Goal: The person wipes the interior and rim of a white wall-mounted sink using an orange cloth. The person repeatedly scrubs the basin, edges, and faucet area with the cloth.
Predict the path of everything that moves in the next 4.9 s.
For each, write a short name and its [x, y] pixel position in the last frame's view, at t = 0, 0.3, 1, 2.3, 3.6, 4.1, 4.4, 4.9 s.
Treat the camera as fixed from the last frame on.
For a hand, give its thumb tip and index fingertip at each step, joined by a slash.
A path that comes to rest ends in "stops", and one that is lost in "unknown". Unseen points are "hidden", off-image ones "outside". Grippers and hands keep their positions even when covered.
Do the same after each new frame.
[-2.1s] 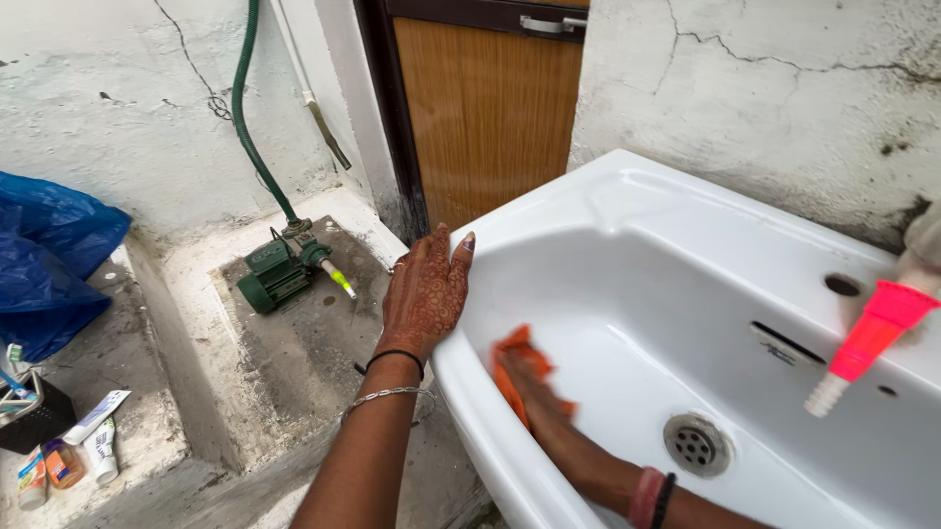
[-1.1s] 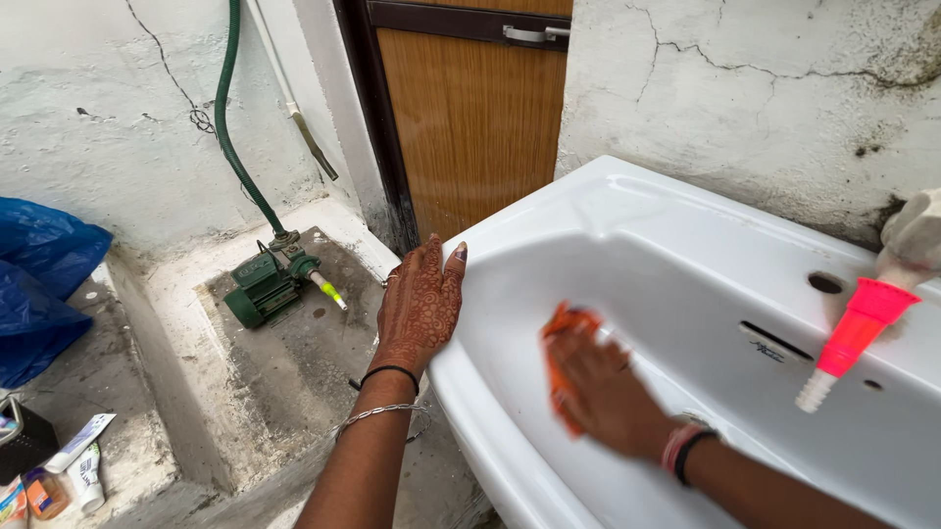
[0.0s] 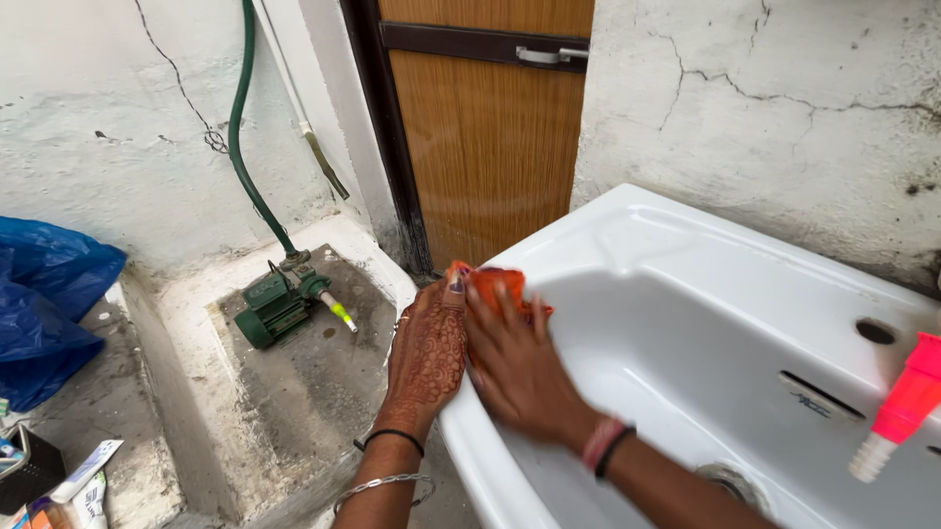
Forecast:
orange cloth: [497, 298] [575, 256] [549, 274] [649, 438] [595, 381] [693, 446] [699, 464] [654, 477]
left hand: [454, 279]/[450, 276] [455, 280]/[416, 260] [454, 291]/[435, 266] [610, 433]/[629, 356] [665, 452]/[672, 407] [657, 476]/[679, 411] [664, 473]/[683, 407] [673, 471]/[688, 408]
right hand: [479, 363]/[475, 303] [537, 265]/[544, 224] [524, 279]/[525, 235] [556, 440]/[567, 398] [578, 460]/[580, 443] [638, 499]/[658, 445] [666, 521]/[679, 456] [597, 522]/[621, 471]

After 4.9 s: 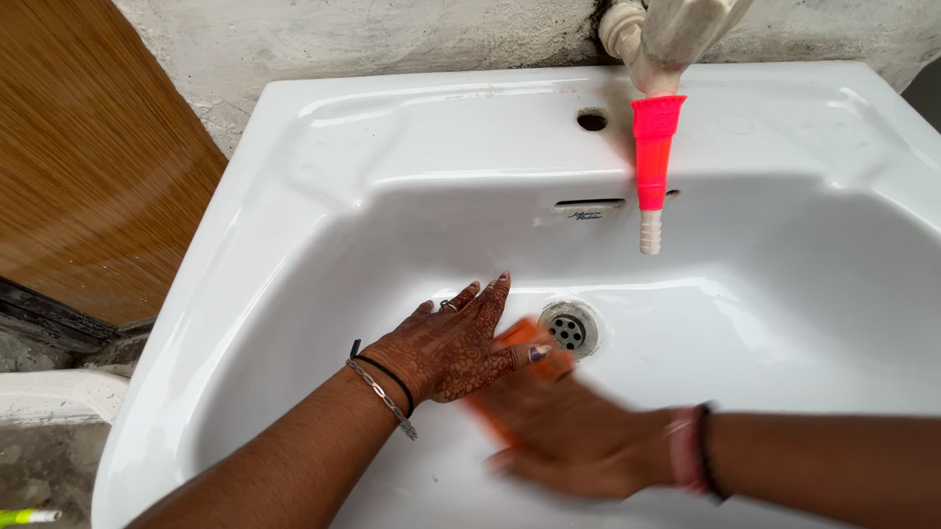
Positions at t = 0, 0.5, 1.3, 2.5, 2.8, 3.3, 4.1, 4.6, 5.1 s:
orange cloth: [522, 370] [653, 328] [558, 390] [734, 362] [566, 296] [830, 408] [668, 315] [722, 417] [694, 448]
left hand: [534, 356]/[500, 285] [539, 353]/[502, 287] [536, 346]/[505, 285] [735, 429]/[745, 351] [606, 376]/[598, 291] [787, 412]/[810, 353] [706, 387]/[705, 317] [741, 480]/[751, 431] [660, 497]/[700, 473]
right hand: [515, 460]/[493, 387] [640, 421]/[611, 344] [569, 466]/[539, 407] [767, 316]/[740, 283] [770, 328]/[747, 299] [808, 304]/[755, 264] [758, 372]/[739, 277] [747, 360]/[719, 285] [750, 341]/[727, 298]

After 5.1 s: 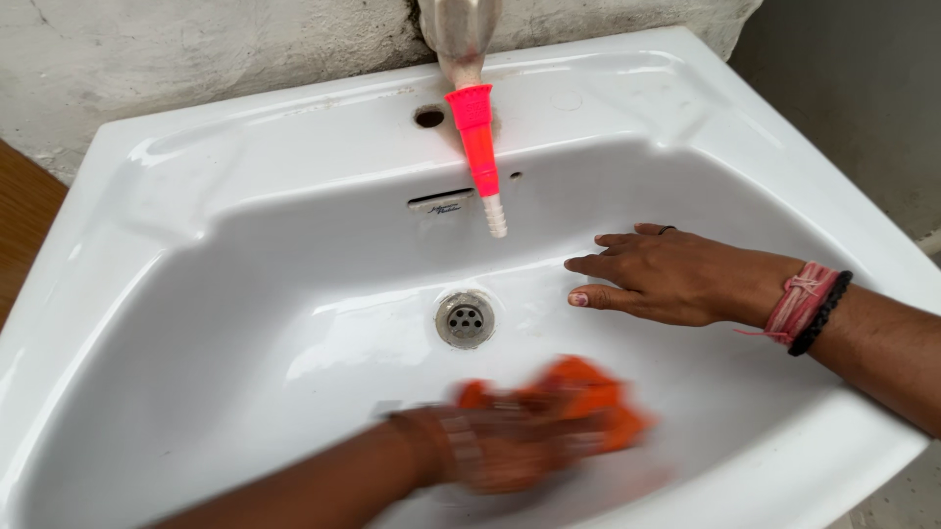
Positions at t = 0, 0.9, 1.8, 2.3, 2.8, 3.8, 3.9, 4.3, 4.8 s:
orange cloth: [570, 406] [561, 399] [582, 316] [550, 288] [530, 320] [658, 356] [602, 338] [646, 358] [622, 331]
left hand: [544, 458]/[581, 426] [593, 462]/[620, 418] [660, 373]/[654, 322] [601, 345]/[607, 326] [550, 347]/[578, 322] [665, 395]/[678, 355] [619, 366]/[659, 344] [666, 401]/[672, 352] [622, 303]/[659, 291]
right hand: [584, 301]/[576, 265] [579, 295]/[585, 276] [577, 303]/[575, 276] [575, 301]/[573, 276] [581, 303]/[582, 274] [581, 284]/[580, 260] stops

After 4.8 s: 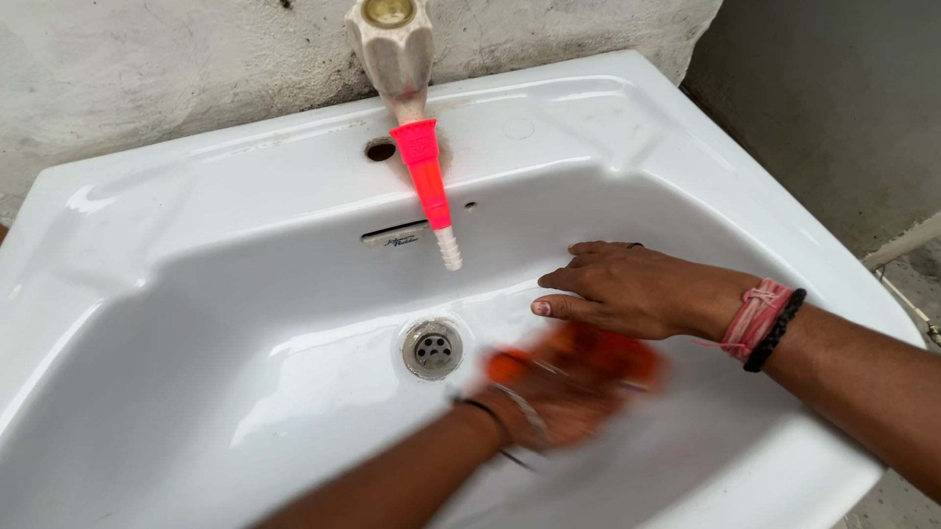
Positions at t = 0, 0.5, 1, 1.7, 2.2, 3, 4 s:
orange cloth: [588, 360] [565, 355] [522, 349] [522, 428] [395, 448] [324, 439] [282, 377]
left hand: [586, 332]/[622, 317] [616, 411]/[626, 359] [572, 405]/[584, 367] [515, 469]/[556, 437] [396, 480]/[414, 457] [251, 461]/[229, 427] [211, 412]/[214, 417]
right hand: [549, 311]/[547, 289] [544, 309]/[548, 293] [538, 313]/[548, 299] [498, 409]/[508, 363] [448, 419]/[423, 378] outside/[301, 491] [280, 473]/[235, 430]

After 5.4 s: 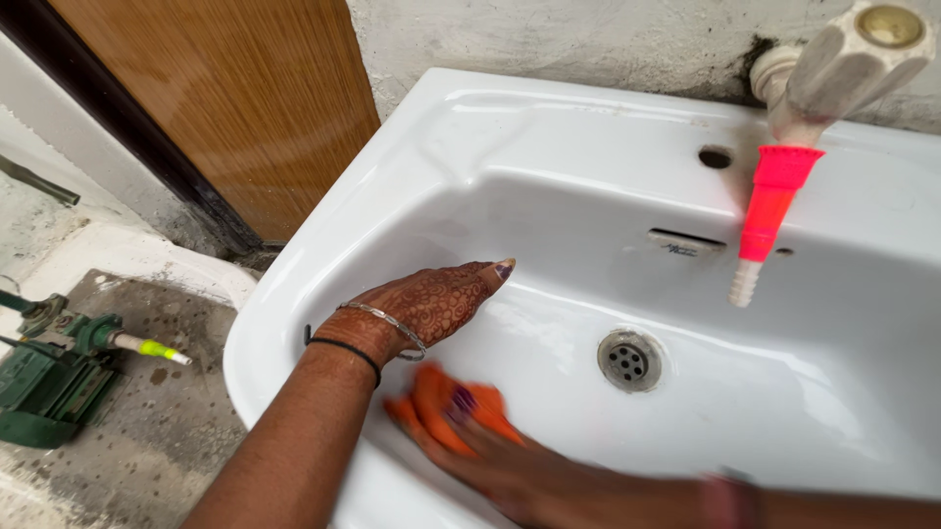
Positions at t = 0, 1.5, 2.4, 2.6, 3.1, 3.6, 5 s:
orange cloth: [453, 407] [468, 200] [470, 110] [545, 96] [516, 104] [453, 91] [368, 153]
left hand: [507, 267]/[490, 277] [432, 155]/[428, 157] [428, 105]/[407, 68] [447, 100]/[418, 84] [454, 113]/[405, 65] [430, 96]/[385, 51] [178, 148]/[271, 159]
right hand: [428, 445]/[398, 380] [526, 235]/[483, 169] [433, 159]/[455, 94] [493, 146]/[537, 92] [478, 157]/[517, 101] [439, 141]/[456, 100] [324, 203]/[332, 149]

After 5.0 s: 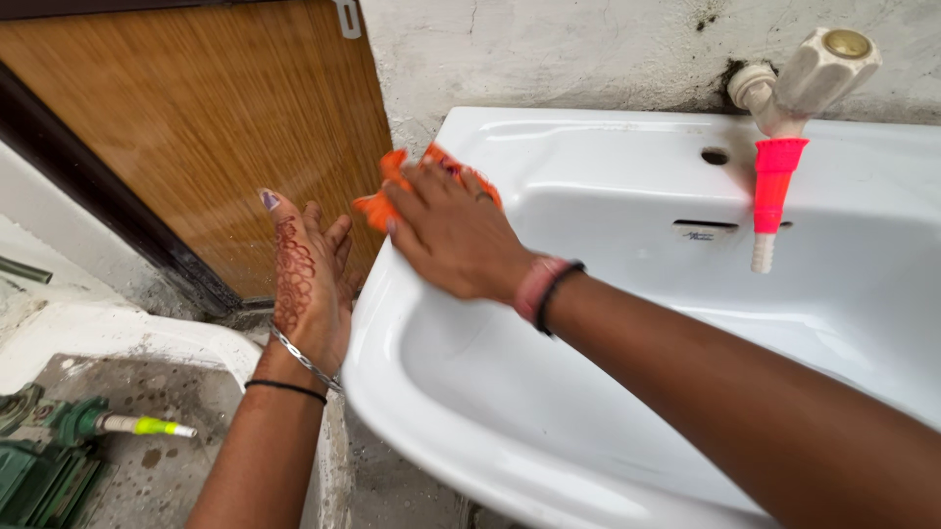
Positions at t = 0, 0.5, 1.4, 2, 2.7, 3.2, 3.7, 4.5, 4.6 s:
orange cloth: [426, 188] [419, 222] outside outside [827, 468] outside outside outside outside
left hand: [261, 202]/[311, 206] [253, 222]/[287, 197] [414, 292]/[420, 270] [493, 346]/[469, 283] [500, 339]/[462, 282] [520, 358]/[491, 295] [732, 462]/[669, 354] outside outside/[927, 411]
right hand: [395, 237]/[387, 189] [377, 275]/[363, 219] outside/[496, 504] [663, 506]/outside [716, 431]/[721, 435] [866, 500]/outside outside outside outside

